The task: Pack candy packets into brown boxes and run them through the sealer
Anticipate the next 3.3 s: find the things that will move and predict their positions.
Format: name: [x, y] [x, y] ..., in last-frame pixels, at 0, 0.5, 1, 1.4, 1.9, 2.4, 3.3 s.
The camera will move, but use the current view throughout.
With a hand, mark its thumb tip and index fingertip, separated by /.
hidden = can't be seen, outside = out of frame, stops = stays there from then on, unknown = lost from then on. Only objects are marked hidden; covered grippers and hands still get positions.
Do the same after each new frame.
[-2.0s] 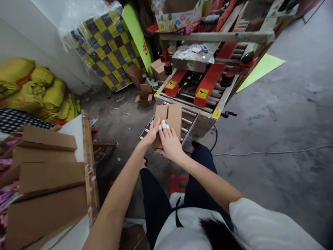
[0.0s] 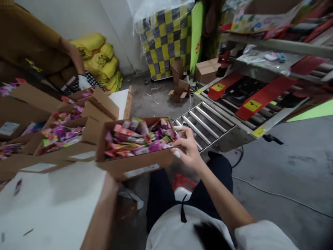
brown cardboard box of candy: [136, 146] [207, 121] [202, 124] [205, 127] [201, 128] [199, 128] [200, 130]
right hand: [172, 150]/[171, 148] [236, 119]/[231, 115] [218, 118]/[215, 117] [220, 111]/[216, 114] [219, 108]/[215, 108] [216, 113]/[219, 105] [208, 124]/[213, 114]

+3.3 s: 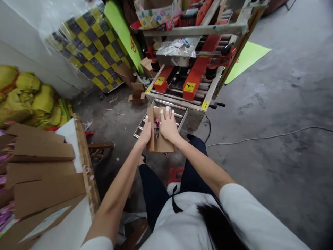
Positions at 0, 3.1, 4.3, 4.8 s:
brown cardboard box of candy: [39, 205] [156, 128] [161, 128] [163, 132]
left hand: [153, 120]/[154, 119] [137, 140]/[133, 131] [166, 122]/[160, 115] [140, 119]/[146, 116]
right hand: [161, 123]/[162, 111] [175, 117]/[177, 116] [164, 117]/[164, 107] [162, 120]/[163, 109]

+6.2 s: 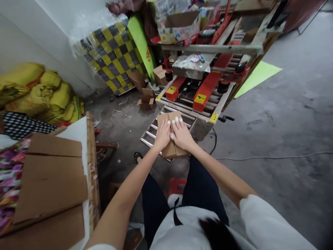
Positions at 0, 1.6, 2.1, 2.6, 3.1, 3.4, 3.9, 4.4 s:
brown cardboard box of candy: [44, 229] outside [84, 197] [159, 129] [164, 130] [166, 131] [167, 138] [170, 134]

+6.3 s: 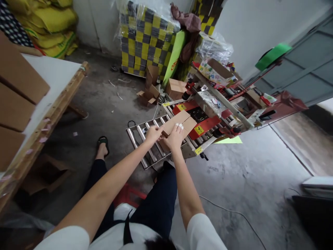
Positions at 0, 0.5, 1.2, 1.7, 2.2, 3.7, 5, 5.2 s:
brown cardboard box of candy: [177, 130] [177, 130] [177, 130] [181, 127] [190, 119] hidden hidden hidden
brown cardboard box of candy: hidden hidden [0, 146] [0, 146] [0, 146] [0, 146] hidden [41, 217]
small pink candy packet: hidden [156, 132] [147, 137] [142, 140] [121, 154] outside hidden hidden
left hand: [164, 127]/[162, 132] [156, 133]/[155, 137] [150, 141]/[146, 144] [147, 143]/[141, 147] [123, 157]/[119, 160] outside outside [115, 219]/[104, 226]
right hand: [164, 135]/[178, 124] [163, 136]/[178, 124] [162, 136]/[178, 124] [166, 128]/[182, 120] [174, 129]/[187, 122] [135, 198]/[133, 193] unknown

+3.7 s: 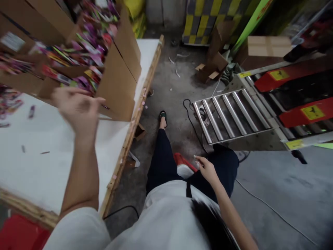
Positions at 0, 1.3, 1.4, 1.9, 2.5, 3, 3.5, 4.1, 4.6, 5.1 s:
brown cardboard box of candy: [88, 87] [90, 187] [158, 151] [273, 111] [264, 112] [276, 112] [266, 113] [278, 114] [296, 121] [317, 104]
left hand: [103, 102]/[97, 108] [167, 173]/[158, 183] [201, 166]/[195, 167] [269, 132]/[269, 131] [223, 95]/[217, 93] [231, 110]/[222, 109] [230, 113]/[222, 93] [229, 72]/[233, 85] [239, 116]/[244, 111] [222, 110]/[218, 105]

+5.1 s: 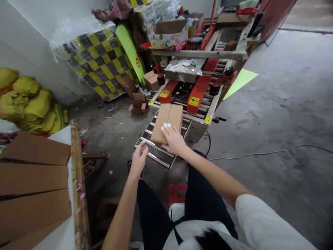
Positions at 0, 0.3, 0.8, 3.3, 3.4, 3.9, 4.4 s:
brown cardboard box of candy: [168, 124] [169, 101] [155, 111] hidden hidden hidden hidden
brown cardboard box of candy: [34, 217] [34, 217] outside [157, 137] [158, 136] [162, 139] [160, 138]
left hand: [148, 146]/[146, 140] [116, 207]/[117, 200] outside unknown
right hand: [162, 143]/[161, 126] [162, 114]/[164, 99] outside [163, 130]/[166, 128] [164, 129]/[167, 123] [164, 129]/[165, 117] [159, 135]/[153, 130]

